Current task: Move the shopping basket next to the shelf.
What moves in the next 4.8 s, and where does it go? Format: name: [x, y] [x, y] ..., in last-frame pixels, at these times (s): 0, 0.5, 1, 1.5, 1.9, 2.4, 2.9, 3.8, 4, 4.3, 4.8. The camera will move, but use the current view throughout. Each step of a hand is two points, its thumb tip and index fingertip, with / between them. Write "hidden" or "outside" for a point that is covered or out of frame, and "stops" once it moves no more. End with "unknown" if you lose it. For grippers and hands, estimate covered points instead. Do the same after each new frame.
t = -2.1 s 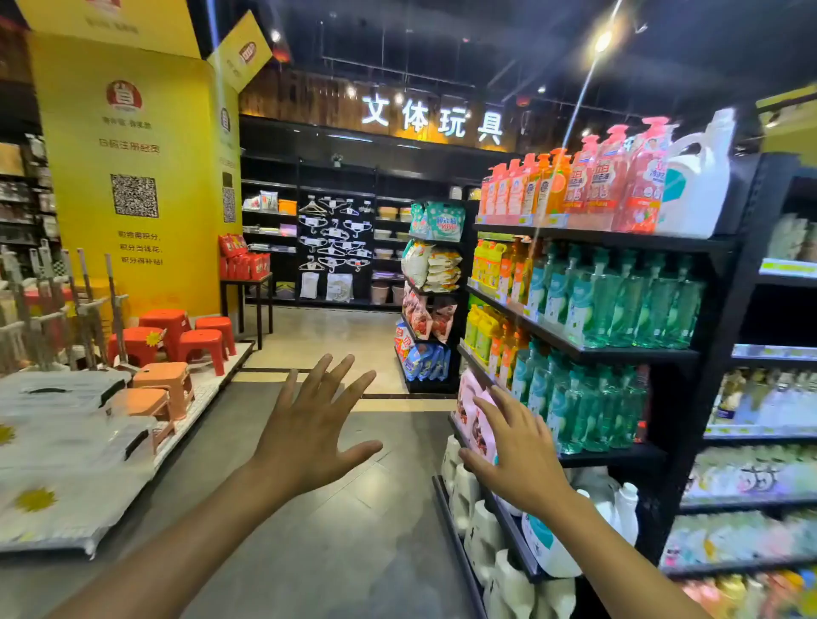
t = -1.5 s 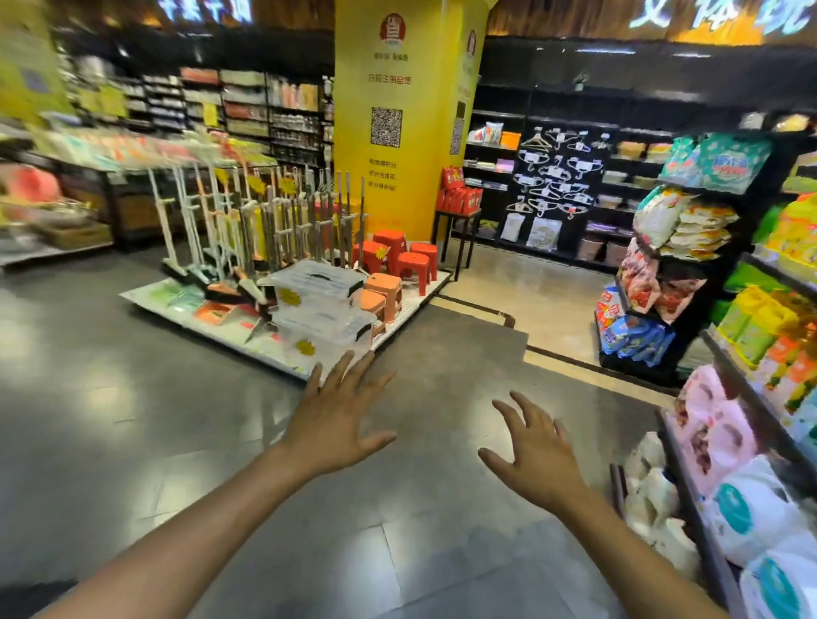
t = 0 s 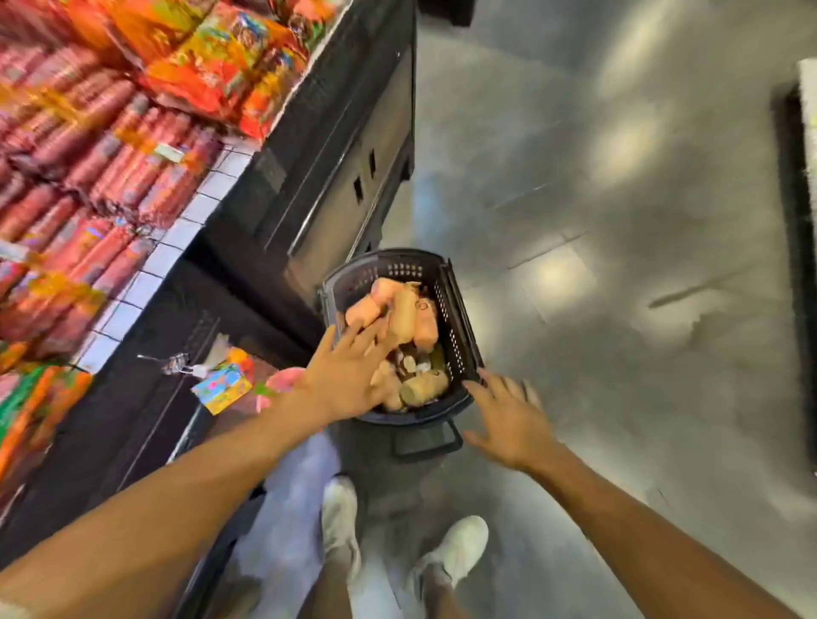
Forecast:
black shopping basket: [400, 338] [400, 338] [405, 329] [405, 356] [413, 363] [452, 401] [479, 415] [589, 524] [626, 571] outside outside
left hand: [388, 391]/[390, 341] [371, 404]/[376, 366] [373, 391]/[376, 357] [354, 381]/[353, 348] [346, 377]/[339, 343] [360, 384]/[349, 382] [382, 394]/[367, 407] [442, 417]/[416, 429] [477, 419]/[444, 425] [557, 440]/[507, 432] outside/[591, 591]
right hand: [459, 430]/[465, 379] [416, 426]/[419, 435] [433, 418]/[433, 424] [459, 428]/[462, 443] [466, 436]/[476, 438] [531, 449]/[539, 453] [560, 433]/[556, 448] [664, 588]/[648, 618] outside outside outside

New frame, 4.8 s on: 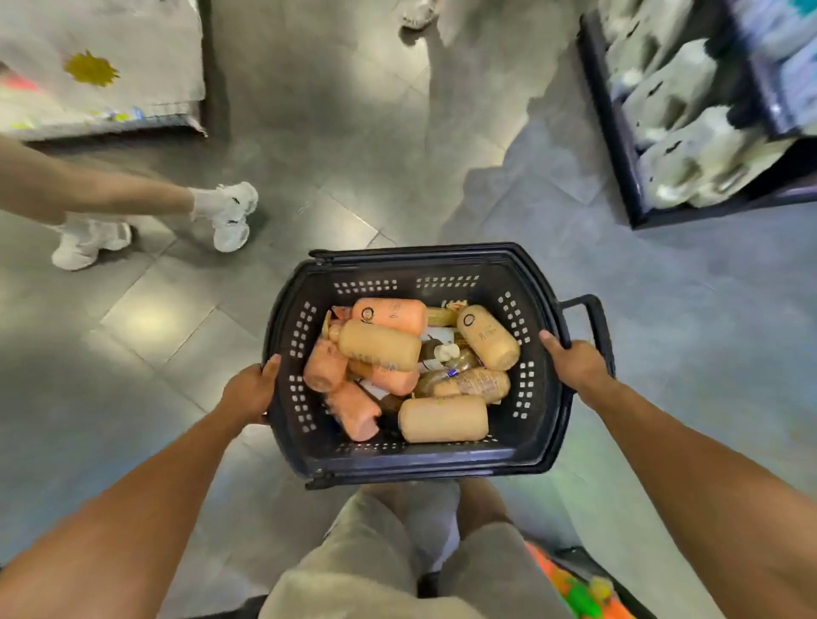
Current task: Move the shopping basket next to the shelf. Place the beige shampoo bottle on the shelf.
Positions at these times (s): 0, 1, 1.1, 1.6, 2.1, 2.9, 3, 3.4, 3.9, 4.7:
black shopping basket: [416, 365] outside outside outside outside outside outside outside outside outside
left hand: [285, 353]/[278, 378] [769, 294]/[722, 311] [816, 286]/[765, 301] outside outside [814, 228]/[812, 252] [795, 231]/[791, 254] [731, 242]/[726, 260] [722, 245]/[716, 262] [772, 229]/[749, 216]
right hand: [547, 334]/[559, 364] outside outside outside outside outside outside outside outside [815, 242]/[803, 233]

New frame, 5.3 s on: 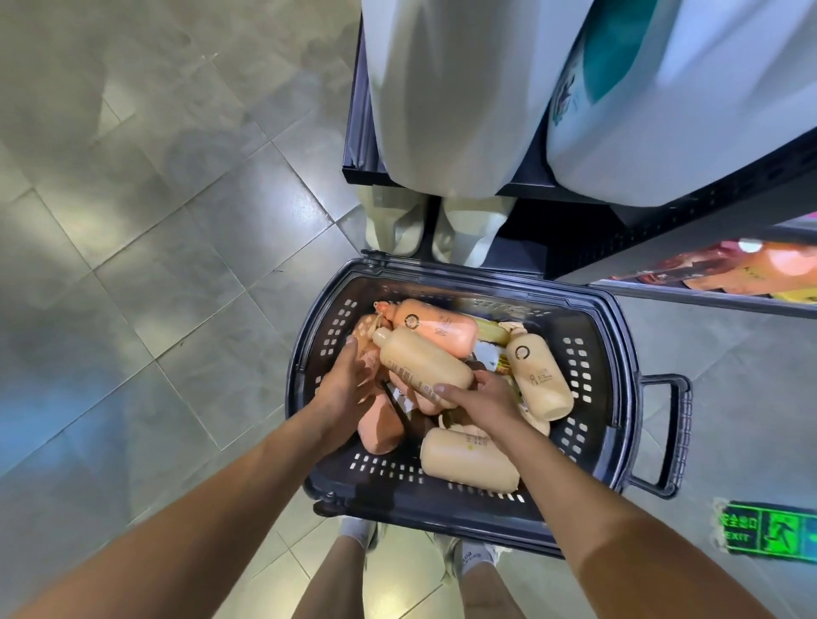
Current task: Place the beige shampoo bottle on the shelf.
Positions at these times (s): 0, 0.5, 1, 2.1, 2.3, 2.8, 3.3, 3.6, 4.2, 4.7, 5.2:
beige shampoo bottle with beige pump: [424, 364] [462, 392] [416, 386] [397, 400] [423, 428] hidden hidden hidden hidden hidden hidden
beige shampoo bottle with black pump: [468, 459] [468, 459] [468, 459] [551, 448] [701, 502] hidden hidden hidden hidden hidden hidden
left hand: [356, 339]/[376, 357] [443, 326]/[474, 365] [435, 339]/[408, 340] [442, 360]/[394, 328] [507, 380]/[435, 312] unknown
right hand: [434, 386]/[458, 380] [448, 442]/[498, 411] [525, 441]/[539, 411] [555, 488]/[573, 426] [662, 538]/[694, 456] unknown

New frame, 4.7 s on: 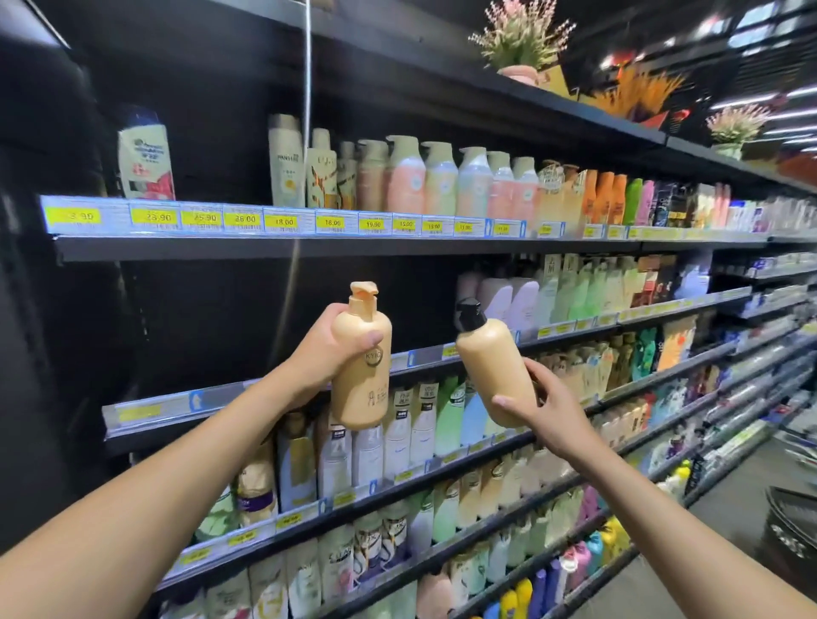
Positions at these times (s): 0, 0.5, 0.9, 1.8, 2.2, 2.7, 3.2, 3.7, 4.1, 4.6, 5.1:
beige shampoo bottle with beige pump: [361, 362] [496, 299] [503, 292] [492, 294] [494, 294] [531, 279] [531, 279] [531, 279] [510, 290] [490, 295] [479, 295]
beige shampoo bottle with black pump: [495, 369] [540, 325] [550, 315] [546, 312] [541, 315] [518, 308] [475, 301] [457, 299] [443, 311] [434, 313] [427, 309]
left hand: [388, 333]/[375, 320] [476, 290]/[446, 272] [481, 302]/[461, 274] [483, 294]/[454, 284] [479, 299]/[449, 285] [503, 314]/[494, 304] [487, 300]/[447, 280] [459, 310]/[442, 276] [448, 311]/[431, 303] [437, 336]/[416, 322] [430, 329]/[407, 338]
right hand: [495, 397]/[508, 360] [537, 352]/[541, 321] [543, 343]/[554, 313] [541, 340]/[547, 313] [537, 342]/[541, 315] [511, 336]/[516, 308] [490, 337]/[483, 305] [480, 318]/[485, 304] [466, 327]/[483, 329] [459, 331]/[476, 329] [456, 325]/[477, 322]

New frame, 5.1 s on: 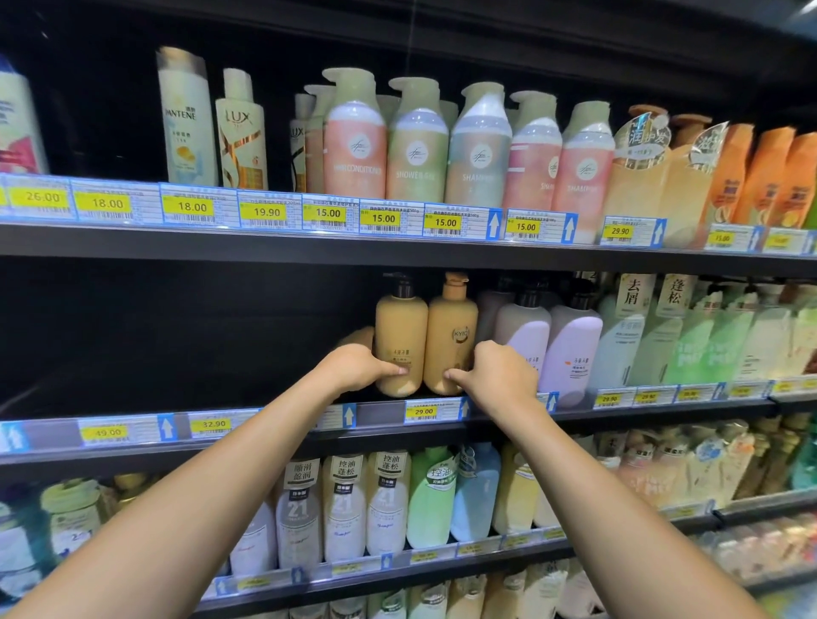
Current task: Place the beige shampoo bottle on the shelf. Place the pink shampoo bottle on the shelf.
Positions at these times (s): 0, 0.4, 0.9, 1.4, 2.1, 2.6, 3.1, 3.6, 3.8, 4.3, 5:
left hand: [407, 370]/[379, 376] [402, 370]/[381, 365] [410, 366]/[373, 369] [312, 419]/[279, 350] outside outside outside outside outside outside outside
right hand: [447, 369]/[480, 370] [450, 366]/[479, 367] [448, 365]/[479, 374] [345, 418]/[358, 379] outside outside outside outside outside outside outside

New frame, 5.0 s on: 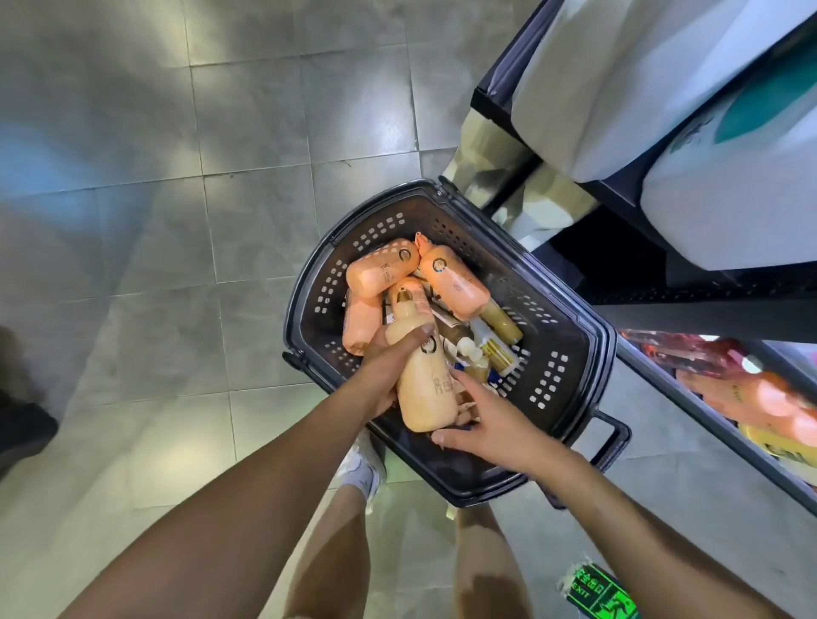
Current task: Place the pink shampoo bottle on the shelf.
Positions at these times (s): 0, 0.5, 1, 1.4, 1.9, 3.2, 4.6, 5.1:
beige shampoo bottle with beige pump: [423, 370] [376, 355] [352, 345] [340, 333] [271, 220] hidden hidden hidden
beige shampoo bottle with beige pump: [445, 385] [438, 381] [439, 379] [466, 354] [737, 373] hidden hidden hidden
left hand: [434, 326]/[416, 324] [384, 318]/[358, 311] [362, 308]/[335, 300] [363, 292]/[330, 273] [329, 78]/outside unknown
right hand: [429, 437]/[450, 366] [443, 405]/[452, 374] [446, 403]/[455, 363] [455, 375]/[477, 327] [766, 503]/outside unknown

